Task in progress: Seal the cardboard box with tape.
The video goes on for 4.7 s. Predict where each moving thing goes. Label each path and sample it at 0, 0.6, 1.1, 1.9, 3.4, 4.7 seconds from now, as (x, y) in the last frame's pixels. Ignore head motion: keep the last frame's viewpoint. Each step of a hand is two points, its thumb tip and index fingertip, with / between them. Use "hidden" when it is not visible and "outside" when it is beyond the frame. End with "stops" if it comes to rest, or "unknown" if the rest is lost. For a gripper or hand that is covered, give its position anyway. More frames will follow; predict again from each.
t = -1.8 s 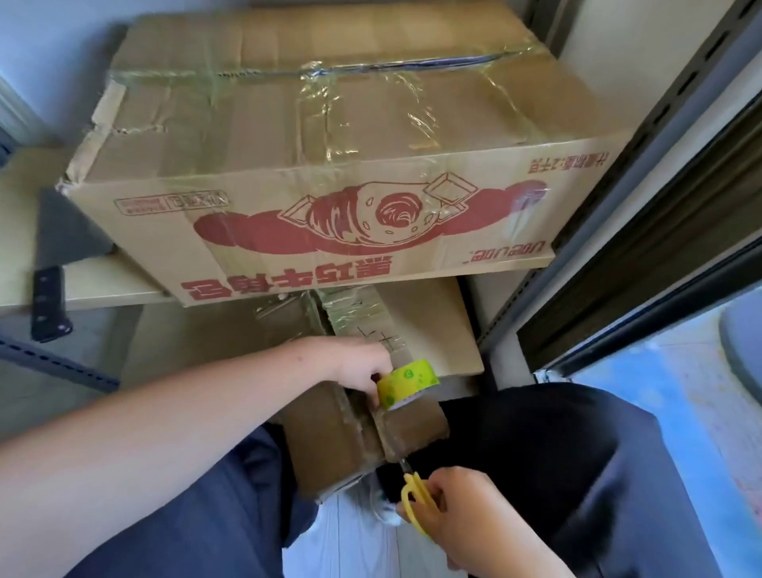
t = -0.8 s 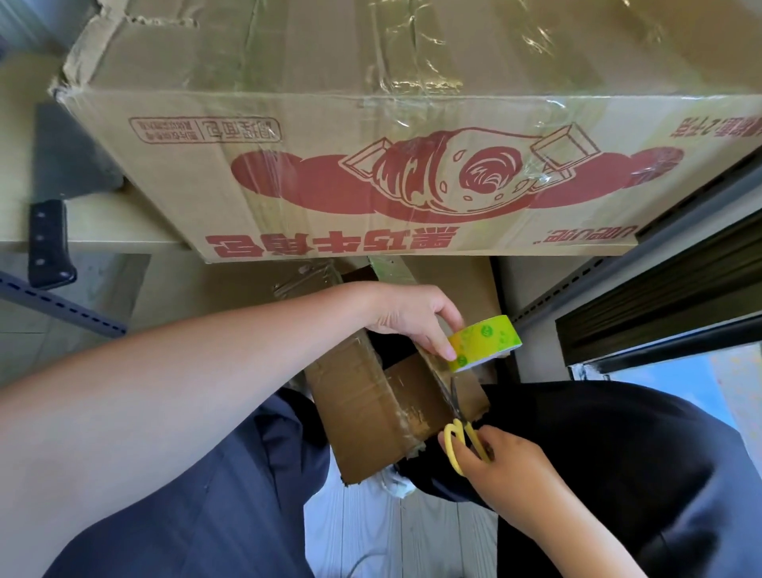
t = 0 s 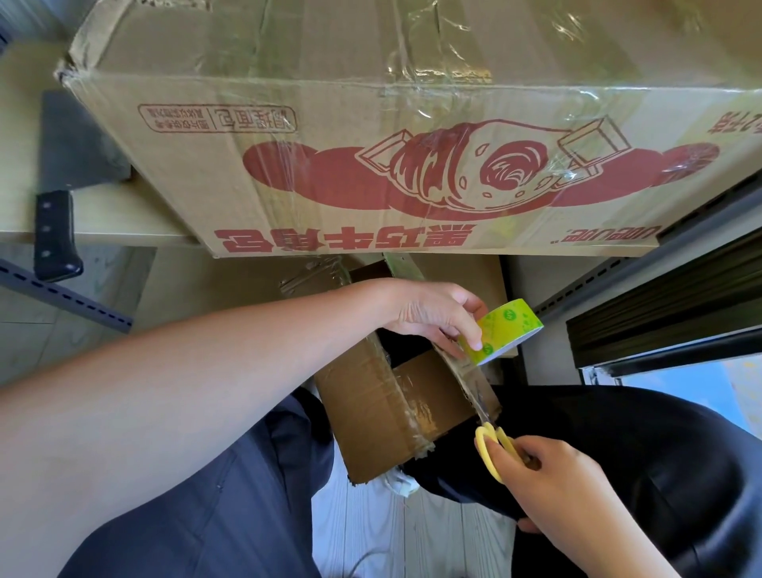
yellow-green tape roll: (502, 330) (509, 329) (515, 326) (521, 322) (448, 318) outside
yellow-handled scissors: (488, 434) (480, 411) (491, 403) (501, 399) hidden outside
small cardboard box with handwriting: (391, 372) (393, 370) (391, 370) (395, 370) (442, 496) hidden
left hand: (476, 349)/(488, 338) (499, 338)/(488, 324) (508, 335)/(495, 321) (511, 334)/(496, 318) (547, 391)/(468, 317) unknown
right hand: (480, 436)/(499, 474) (477, 412)/(490, 437) (480, 400)/(487, 439) (490, 395)/(511, 436) outside/(726, 10) unknown

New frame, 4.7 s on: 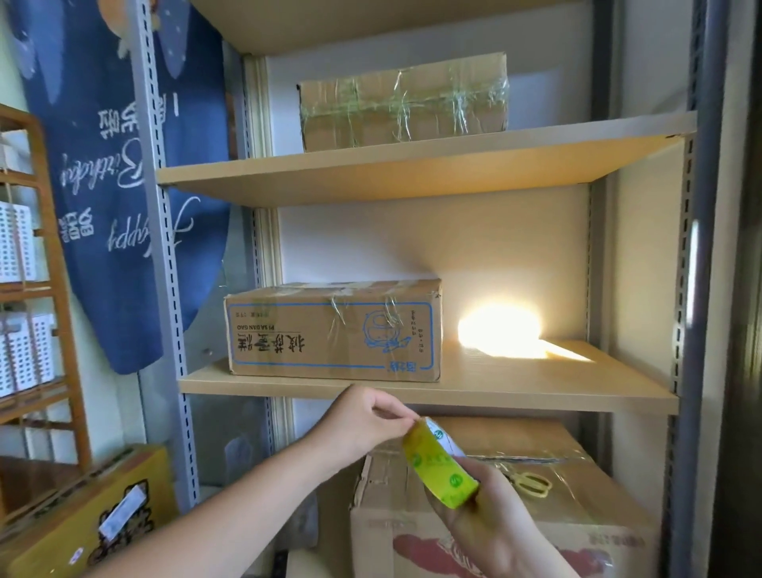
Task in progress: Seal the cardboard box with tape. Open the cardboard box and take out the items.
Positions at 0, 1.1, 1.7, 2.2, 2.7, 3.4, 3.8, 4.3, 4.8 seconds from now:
yellow-green tape roll: (439, 461) (384, 435) (381, 421) (369, 425) stops
left hand: (412, 420)/(421, 420) (389, 375)/(389, 370) (387, 373)/(371, 356) outside outside outside outside outside outside
right hand: (441, 465)/(421, 447) (377, 449)/(370, 455) (389, 435)/(370, 478) outside outside outside outside outside outside

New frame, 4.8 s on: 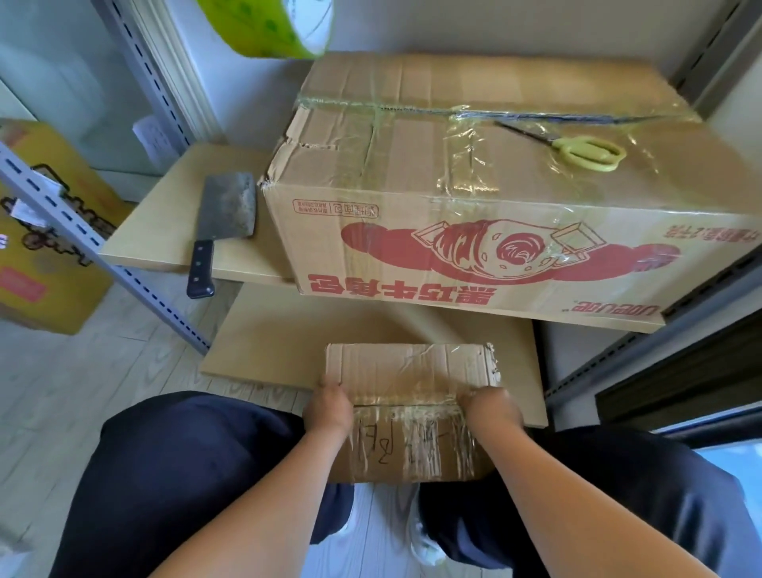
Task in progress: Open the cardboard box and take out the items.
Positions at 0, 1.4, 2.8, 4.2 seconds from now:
yellow-green tape roll: (268, 21) outside (464, 390) (446, 390)
right hand: (476, 404)/(484, 410) outside (511, 375)/(500, 399) (520, 394)/(520, 398)

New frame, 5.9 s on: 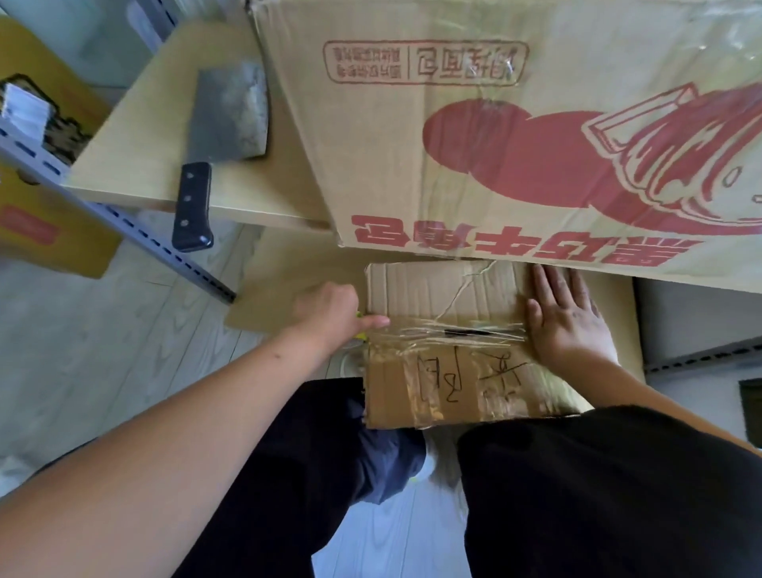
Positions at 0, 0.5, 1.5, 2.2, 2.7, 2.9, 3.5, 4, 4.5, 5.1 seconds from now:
yellow-green tape roll: (361, 328) (334, 347) (350, 372) (349, 390) (348, 382) (348, 379) (347, 371) (361, 383) (342, 389) (311, 365)
yellow-handled scissors: outside outside outside outside outside outside (408, 398) (392, 317) (367, 393) (349, 362)
small cardboard box with handwriting: (464, 342) (456, 332) (473, 325) (469, 351) (468, 335) (468, 329) (467, 313) stops
left hand: (390, 316)/(340, 320) (370, 312)/(351, 327) (382, 339)/(374, 354) (429, 316)/(405, 311) unknown
right hand: (535, 301)/(543, 265) (416, 278)/(429, 257) (387, 304)/(377, 262) (427, 315)/(423, 295) unknown

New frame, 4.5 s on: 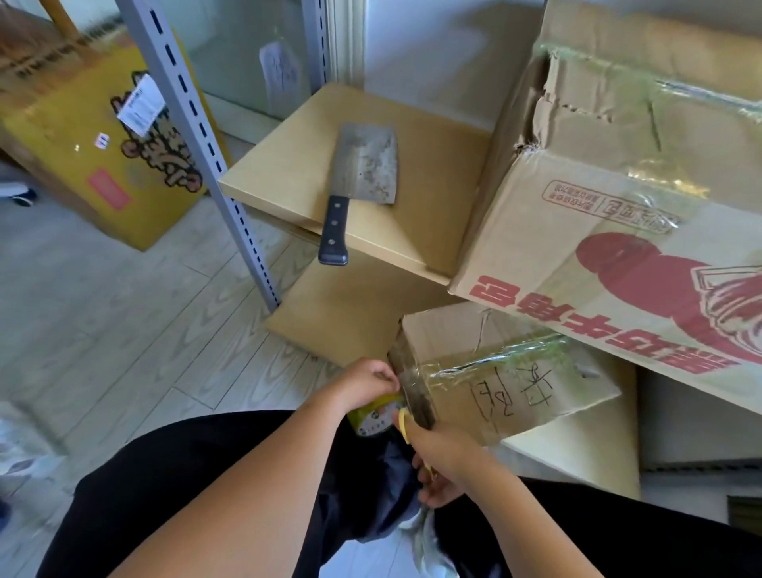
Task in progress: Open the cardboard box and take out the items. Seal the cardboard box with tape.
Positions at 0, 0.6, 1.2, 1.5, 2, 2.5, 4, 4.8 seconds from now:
yellow-green tape roll: (376, 415) (372, 384) (422, 358) (364, 355) (387, 298) stops
yellow-handled scissors: (406, 423) (421, 389) (707, 144) stops
small cardboard box with handwriting: (498, 375) (498, 375) (498, 375) (498, 375) (498, 375) (498, 375) (509, 410) (504, 418)
left hand: (399, 387)/(400, 389) (387, 352)/(392, 358) (462, 329)/(466, 271) (383, 318)/(386, 296) (396, 270)/(393, 284) (377, 365)/(368, 363) (470, 387)/(427, 384) (473, 404)/(473, 327)
right hand: (395, 405)/(417, 459) (423, 401)/(444, 427) (568, 134)/(608, 116) (398, 273)/(396, 276) (409, 211)/(406, 207) (456, 366)/(444, 367) (548, 414)/(573, 428) (531, 436)/(583, 448)

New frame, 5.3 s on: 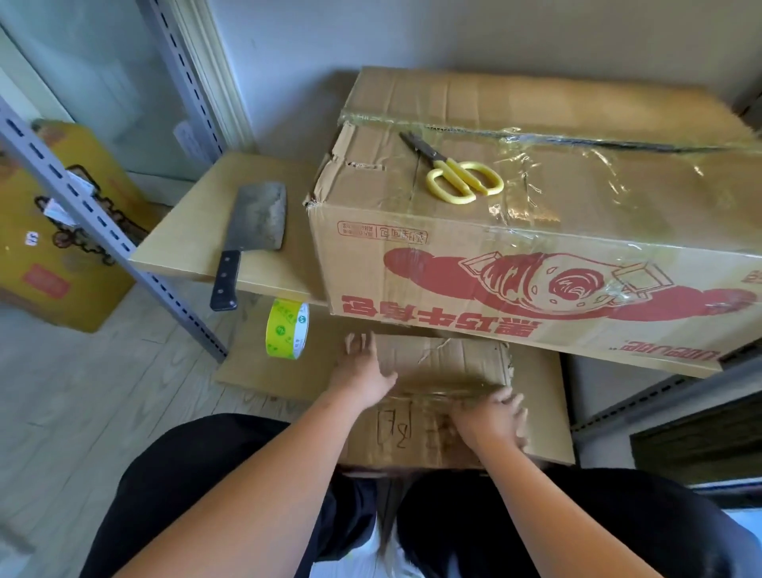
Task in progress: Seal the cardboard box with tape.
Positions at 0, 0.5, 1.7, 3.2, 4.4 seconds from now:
yellow-green tape roll: (287, 328) (287, 328) (270, 341) (500, 506) (491, 513)
left hand: (393, 373)/(362, 332) (242, 333)/(232, 342) (244, 285)/(259, 288) (494, 461)/(508, 491) (492, 485)/(507, 494)
right hand: (452, 397)/(511, 388) (320, 331)/(351, 326) (265, 274)/(251, 287) (498, 367)/(496, 367) (468, 366)/(466, 365)

